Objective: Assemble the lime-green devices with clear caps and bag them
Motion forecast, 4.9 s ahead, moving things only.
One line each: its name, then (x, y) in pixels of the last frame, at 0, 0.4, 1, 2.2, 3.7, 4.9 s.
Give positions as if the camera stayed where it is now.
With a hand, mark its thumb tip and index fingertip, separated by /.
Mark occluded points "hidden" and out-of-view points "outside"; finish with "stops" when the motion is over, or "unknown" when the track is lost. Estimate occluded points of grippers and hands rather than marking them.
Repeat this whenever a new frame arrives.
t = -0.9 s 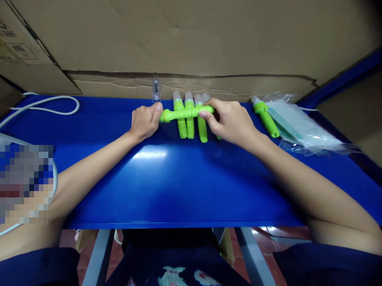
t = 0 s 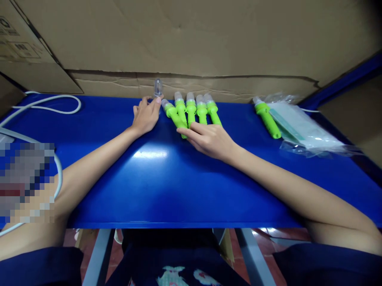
lime-green device with clear cap: (174, 117) (170, 124) (172, 117) (166, 117) (172, 116) (169, 118)
lime-green device: (267, 118) (267, 118) (267, 118) (267, 118) (263, 120) (220, 101)
clear plastic cap: (158, 89) (165, 90) (161, 90) (134, 86) (155, 96) (157, 89)
left hand: (161, 98)/(163, 98) (167, 103)/(168, 99) (160, 94)/(162, 97) (142, 93)/(144, 89) (164, 108)/(163, 104) (168, 102)/(167, 87)
right hand: (184, 135)/(176, 131) (175, 150)/(164, 143) (174, 139)/(168, 130) (174, 137)/(168, 128) (252, 107)/(262, 103) (204, 101)/(204, 95)

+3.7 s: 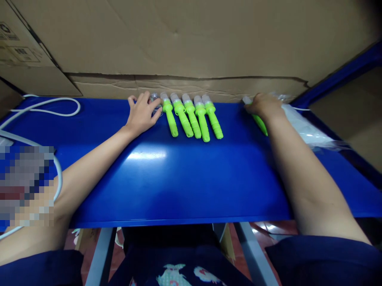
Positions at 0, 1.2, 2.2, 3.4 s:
lime-green device with clear cap: (170, 117) (167, 118) (165, 123) (165, 123)
lime-green device: (258, 119) (216, 101) (193, 116) (183, 106)
clear plastic cap: (153, 98) (155, 91) (173, 115) (155, 110)
left hand: (162, 109)/(162, 105) (167, 103)/(165, 89) (183, 124)/(183, 110) (176, 114)/(165, 109)
right hand: (247, 107)/(256, 103) (201, 102)/(200, 96) (181, 136)/(179, 94) (189, 112)/(190, 104)

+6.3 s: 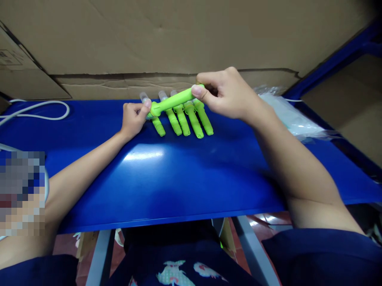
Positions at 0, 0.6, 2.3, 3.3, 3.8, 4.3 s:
lime-green device: (172, 102) (173, 106) hidden (214, 115) stops
clear plastic cap: (145, 112) (144, 113) hidden (208, 96) stops
clear plastic bag with white and green insert: (290, 118) (290, 118) (290, 118) (290, 118) (268, 102) (252, 90)

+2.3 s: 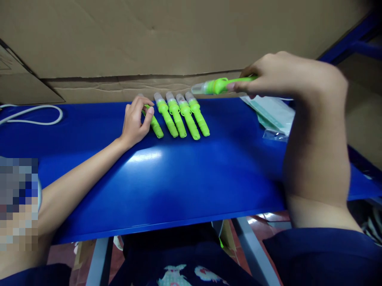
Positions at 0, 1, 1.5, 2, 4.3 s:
clear plastic bag with white and green insert: (275, 113) (275, 113) (258, 102) (244, 93) (135, 122)
left hand: (154, 110)/(154, 108) (155, 112)/(156, 113) (154, 112)/(156, 113) (154, 112)/(156, 114) (170, 133)/(165, 117)

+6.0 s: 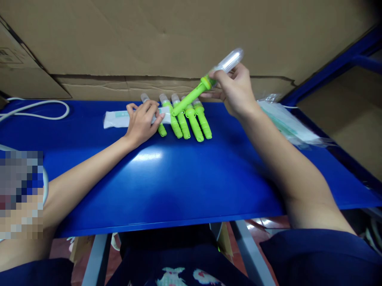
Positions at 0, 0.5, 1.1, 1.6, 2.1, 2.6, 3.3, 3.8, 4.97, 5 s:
lime-green device: (201, 87) (202, 89) (202, 90) (194, 96) (187, 95) (183, 96) (184, 98) (182, 100) (178, 105) (177, 105)
clear plastic cap: (228, 63) (227, 64) (225, 66) (216, 75) (210, 77) (211, 74) (214, 76) (212, 80) (201, 97) (201, 96)
clear plastic bag with white and green insert: (135, 118) (134, 120) (134, 122) (131, 121) (139, 109) (141, 105) (139, 105) (122, 126) stops
left hand: (164, 114)/(160, 115) (171, 126)/(163, 121) (171, 126)/(167, 124) (162, 112)/(161, 116) (163, 115)/(170, 113) (162, 113)/(169, 106) (168, 118)/(164, 99) (169, 126)/(158, 107) (163, 110)/(155, 104) (162, 110)/(154, 103)
right hand: (205, 75)/(219, 69) (203, 75)/(215, 70) (205, 78)/(216, 72) (196, 82)/(204, 81) (193, 83)/(200, 83) (187, 90)/(200, 78) (190, 96)/(200, 80) (192, 92)/(198, 83) (192, 95)/(194, 93) (191, 95)/(194, 94)

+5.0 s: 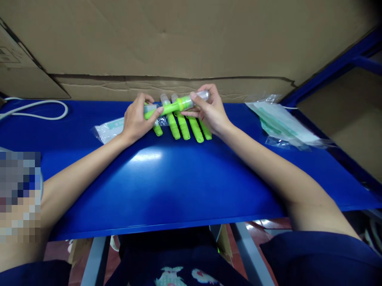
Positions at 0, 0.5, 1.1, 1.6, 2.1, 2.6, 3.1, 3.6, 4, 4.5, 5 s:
lime-green device: (177, 106) (174, 108) (181, 104) (179, 106) (186, 107) (188, 108) (186, 113) (175, 129) (173, 130) (168, 134) (147, 151)
clear plastic cap: (201, 97) (196, 101) (207, 97) (204, 95) (208, 98) (209, 97) (208, 95) (191, 107) (187, 106) (183, 113) (169, 128)
clear plastic bag with white and green insert: (122, 128) (117, 121) (119, 119) (127, 127) (144, 133) (150, 147) (151, 155) (150, 158) (150, 157) (148, 154) (143, 156)
left hand: (162, 111)/(154, 103) (153, 103)/(155, 100) (163, 112)/(160, 101) (158, 105)/(154, 114) (170, 121)/(172, 115) (171, 125)/(172, 117) (174, 129)/(179, 117) (176, 132)/(180, 114) (176, 132)/(179, 114) (178, 127)/(177, 115) (175, 121)/(173, 112)
right hand: (191, 96)/(194, 94) (186, 103)/(190, 97) (201, 90)/(198, 90) (197, 90)/(196, 91) (203, 85)/(205, 86) (209, 80)/(204, 87) (211, 75)/(203, 86) (189, 92)/(187, 99) (185, 97)/(186, 101) (181, 104)/(190, 102) (177, 108)/(177, 123)

